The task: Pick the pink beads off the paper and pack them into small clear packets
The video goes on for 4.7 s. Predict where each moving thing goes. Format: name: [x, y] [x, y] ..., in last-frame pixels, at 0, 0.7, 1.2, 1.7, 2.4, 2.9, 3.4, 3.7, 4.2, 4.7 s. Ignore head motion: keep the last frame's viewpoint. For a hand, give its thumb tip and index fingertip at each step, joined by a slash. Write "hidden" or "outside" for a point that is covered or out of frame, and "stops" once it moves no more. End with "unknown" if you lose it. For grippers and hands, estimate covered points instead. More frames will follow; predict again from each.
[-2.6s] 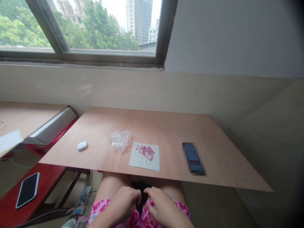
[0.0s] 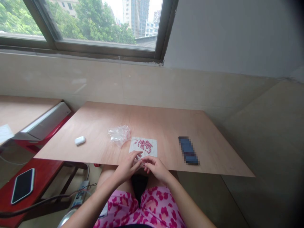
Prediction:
small clear plastic packet: [141, 160] [139, 161] [138, 156] [139, 157] [139, 160] [139, 157] [140, 159] [142, 159] [140, 161] [133, 156]
left hand: [141, 161]/[143, 153] [141, 169]/[142, 155] [140, 160]/[139, 151] [140, 161]/[141, 153] [143, 165]/[143, 154] [142, 163]/[142, 152] [142, 165]/[142, 154] [142, 164]/[142, 154] [144, 166]/[144, 155] [134, 151]/[139, 149]
right hand: [143, 163]/[141, 162] [143, 166]/[141, 168] [153, 158]/[148, 151] [151, 159]/[149, 155] [156, 149]/[155, 149] [154, 156]/[150, 151] [151, 158]/[149, 156] [149, 160]/[146, 160] [151, 151]/[151, 150] [148, 154]/[148, 154]

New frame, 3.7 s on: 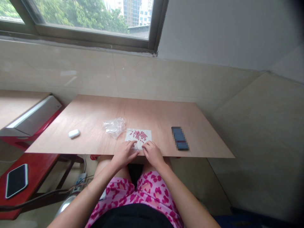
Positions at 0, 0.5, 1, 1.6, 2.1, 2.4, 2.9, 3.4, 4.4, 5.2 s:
small clear plastic packet: [137, 148] [135, 149] [129, 145] [129, 145] [128, 145] [129, 144] [127, 148] stops
left hand: [137, 152]/[137, 143] [139, 154]/[139, 144] [130, 141]/[134, 139] [136, 146]/[135, 142] [134, 144]/[133, 140] [136, 147]/[136, 143] [134, 143]/[133, 140] stops
right hand: [144, 149]/[141, 149] [146, 140]/[146, 140] [143, 143]/[143, 143] [136, 140]/[135, 140] [143, 143]/[142, 142] [142, 139]/[141, 140] [142, 139]/[141, 139] [140, 139]/[139, 141] [147, 141]/[144, 142] [145, 141]/[145, 142]

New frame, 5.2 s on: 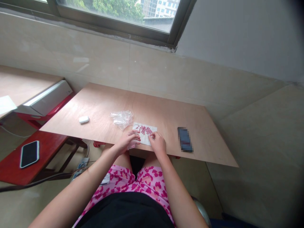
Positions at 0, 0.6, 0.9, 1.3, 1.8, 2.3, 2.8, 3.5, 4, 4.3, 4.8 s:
small clear plastic packet: [133, 141] [137, 139] [137, 139] [137, 139] [139, 141] [142, 143] [144, 141] [145, 143] [146, 144] [146, 146] [147, 147]
left hand: [141, 136]/[140, 133] [144, 143]/[144, 139] [143, 143]/[144, 139] [144, 143]/[144, 139] [146, 144]/[146, 138] [149, 145]/[148, 143] [148, 143]/[146, 144] [148, 144]/[145, 146] [146, 142]/[145, 143] [147, 143]/[145, 144] [147, 144]/[145, 146]
right hand: [151, 136]/[151, 137] [146, 134]/[145, 135] [151, 134]/[149, 135] [152, 135]/[150, 136] [148, 138]/[148, 139] [148, 143]/[147, 146] [149, 144]/[148, 146] [148, 144]/[148, 147] [151, 143]/[150, 146] [148, 144]/[148, 147] [148, 145]/[148, 148]

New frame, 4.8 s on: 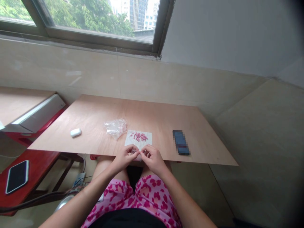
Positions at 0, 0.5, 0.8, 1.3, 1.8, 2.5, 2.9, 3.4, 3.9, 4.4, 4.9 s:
small clear plastic packet: [138, 156] [136, 151] [137, 150] [136, 155] [138, 157] [136, 160] [140, 146] [162, 116] stops
small clear plastic packet: hidden hidden hidden hidden hidden hidden hidden hidden hidden [116, 123] [130, 147]
left hand: [140, 152]/[138, 154] [136, 147]/[134, 149] [135, 143]/[135, 145] [138, 147]/[138, 149] [139, 150]/[138, 152] [136, 146]/[134, 149] [132, 142]/[132, 142] [114, 126]/[116, 125] [114, 126]/[116, 118] [119, 123]/[117, 116] [136, 150]/[133, 140]
right hand: [141, 153]/[142, 156] [142, 150]/[144, 153] [143, 148]/[146, 152] [141, 152]/[141, 154] [140, 152]/[142, 157] [141, 151]/[147, 158] [141, 143]/[142, 144] [163, 119]/[167, 114] [150, 134]/[148, 131] [148, 139]/[147, 139] [136, 140]/[135, 140]

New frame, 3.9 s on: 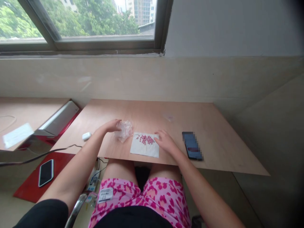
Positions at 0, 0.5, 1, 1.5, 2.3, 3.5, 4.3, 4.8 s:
small clear plastic packet: hidden [121, 127] [134, 152] [133, 150] [133, 148] [133, 149] [133, 149] [131, 145]
left hand: [120, 130]/[122, 121] [123, 127]/[122, 120] [140, 155]/[138, 145] [140, 151]/[137, 143] [140, 151]/[136, 141] [140, 152]/[137, 142] [139, 152]/[137, 143] [137, 146]/[137, 141]
right hand: [155, 138]/[154, 134] [155, 143]/[154, 142] [140, 146]/[139, 145] [151, 145]/[151, 146] [150, 143]/[150, 145] [146, 144]/[145, 146] stops

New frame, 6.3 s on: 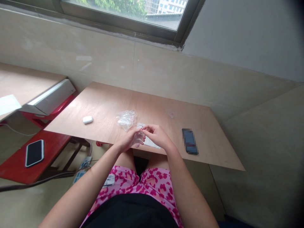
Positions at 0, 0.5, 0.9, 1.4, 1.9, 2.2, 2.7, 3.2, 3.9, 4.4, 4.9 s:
small clear plastic packet: [138, 139] [137, 138] [136, 138] [136, 138] [142, 140] [146, 150] [151, 155] [150, 155] stops
left hand: [141, 128]/[146, 133] [136, 124]/[146, 131] [136, 125]/[145, 131] [138, 126]/[144, 131] [144, 131]/[149, 133] [151, 140]/[155, 141] [150, 154]/[148, 155] [150, 153]/[148, 155] [149, 154]/[146, 157] [149, 154]/[147, 157] [148, 154]/[148, 156]
right hand: [145, 128]/[144, 130] [153, 137]/[151, 136] [150, 136]/[149, 134] [149, 131]/[149, 133] [151, 137]/[148, 133] [154, 148]/[153, 150] [155, 154]/[154, 155] [153, 153]/[149, 152] [152, 153]/[151, 155] [152, 155]/[147, 154] [151, 155]/[146, 152]

